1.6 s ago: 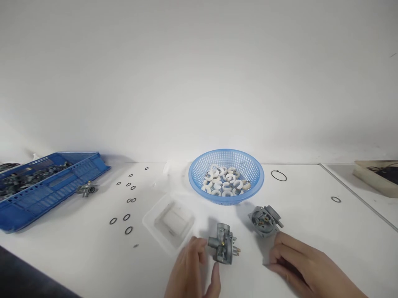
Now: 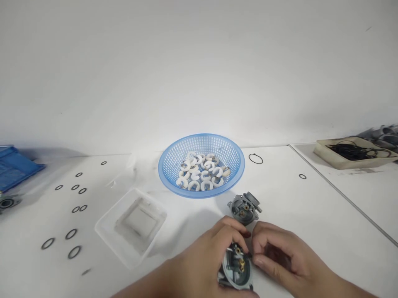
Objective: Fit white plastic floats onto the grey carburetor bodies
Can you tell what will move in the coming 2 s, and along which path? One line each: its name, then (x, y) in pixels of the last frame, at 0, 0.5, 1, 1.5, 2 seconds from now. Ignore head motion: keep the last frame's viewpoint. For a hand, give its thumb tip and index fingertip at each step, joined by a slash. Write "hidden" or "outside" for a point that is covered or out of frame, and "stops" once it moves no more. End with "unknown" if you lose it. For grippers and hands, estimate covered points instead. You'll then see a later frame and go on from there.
grey carburetor body: (236, 266) (238, 260) (240, 265) (238, 257) (238, 257)
left hand: outside/(244, 254) outside/(232, 245) outside/(250, 255) outside/(238, 243) outside/(236, 243)
right hand: (250, 251)/(263, 266) (251, 242)/(256, 257) (256, 250)/(260, 263) (252, 241)/(254, 256) (251, 239)/(255, 254)

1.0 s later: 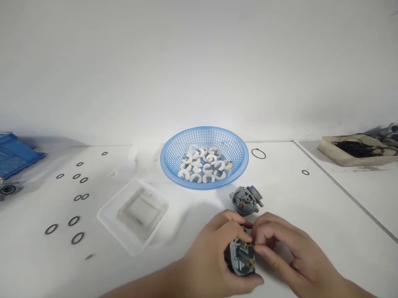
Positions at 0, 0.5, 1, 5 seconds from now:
grey carburetor body: (241, 255) (239, 247) (239, 247) hidden
left hand: (262, 294)/(251, 245) (263, 292)/(239, 234) (264, 292)/(238, 234) unknown
right hand: (258, 241)/(262, 253) (254, 232)/(256, 247) (254, 230)/(256, 245) unknown

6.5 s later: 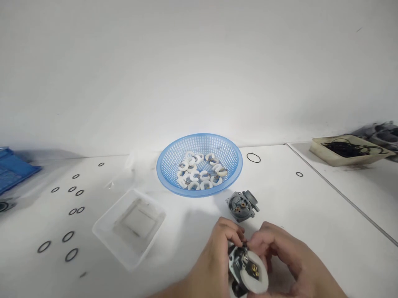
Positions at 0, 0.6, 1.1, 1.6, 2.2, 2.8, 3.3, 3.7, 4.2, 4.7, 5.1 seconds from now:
grey carburetor body: (240, 268) (241, 268) (242, 270) (241, 272) (240, 274) (241, 267) (229, 266) (217, 279) (212, 282) stops
white plastic float: (254, 273) (255, 278) (254, 276) (254, 277) (258, 287) (247, 273) (233, 275) (218, 294) outside stops
thin metal hinge pin: hidden hidden hidden hidden hidden hidden hidden hidden (215, 268) (216, 269) (218, 276)
left hand: outside/(236, 249) outside/(245, 248) outside/(245, 250) outside/(246, 257) outside/(245, 261) outside/(243, 256) outside/(237, 263) outside/(221, 274) outside/(213, 288) outside/(211, 292) outside/(209, 291)
right hand: (247, 297)/(254, 261) outside/(256, 268) (250, 296)/(263, 268) outside/(263, 270) outside/(257, 275) (252, 287)/(259, 260) (245, 261)/(239, 256) (226, 261)/(229, 272) (223, 275)/(237, 288) (225, 277)/(232, 290) (225, 280)/(231, 294)

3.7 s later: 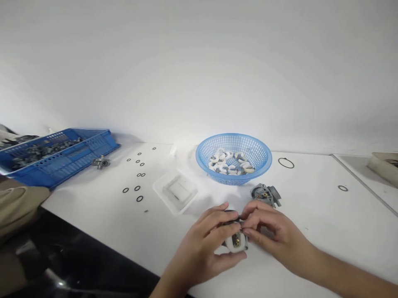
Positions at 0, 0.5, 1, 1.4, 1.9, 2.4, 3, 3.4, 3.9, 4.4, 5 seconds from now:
thin metal hinge pin: hidden (235, 227) (236, 229) (237, 232) (239, 235) stops
left hand: (243, 257)/(240, 229) (241, 256)/(233, 234) (240, 254)/(231, 236) (237, 253)/(229, 238) (235, 254)/(228, 237) (238, 257)/(225, 240) (238, 254)/(229, 239) (233, 249)/(232, 237) (230, 246)/(235, 238) (227, 243)/(234, 240) (229, 248)/(232, 243)
right hand: (244, 226)/(246, 237) (241, 232)/(252, 246) (243, 234)/(247, 246) (243, 236)/(246, 246) (244, 238)/(246, 246) (244, 237)/(247, 247) (245, 236)/(247, 245) (247, 236)/(249, 245) (247, 236)/(250, 246) stops

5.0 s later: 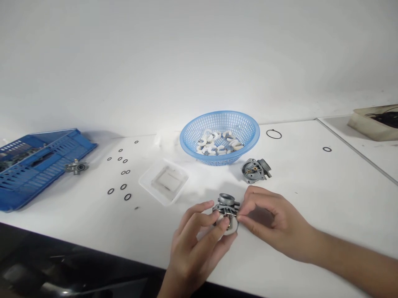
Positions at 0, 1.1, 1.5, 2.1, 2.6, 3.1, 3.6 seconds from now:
left hand: (224, 227)/(226, 224) (226, 229)/(225, 225) (227, 230)/(226, 219) (224, 229)/(222, 213) stops
right hand: (241, 215)/(245, 224) (240, 215)/(246, 225) (239, 215)/(243, 224) (238, 217)/(238, 220) stops

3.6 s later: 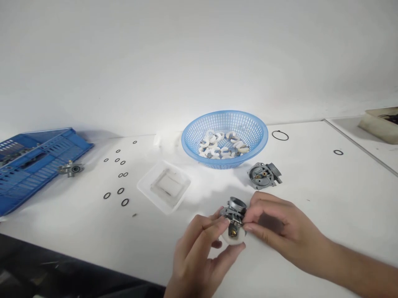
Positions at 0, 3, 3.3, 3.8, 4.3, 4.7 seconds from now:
right hand: (245, 223)/(247, 232) (244, 215)/(244, 224) stops

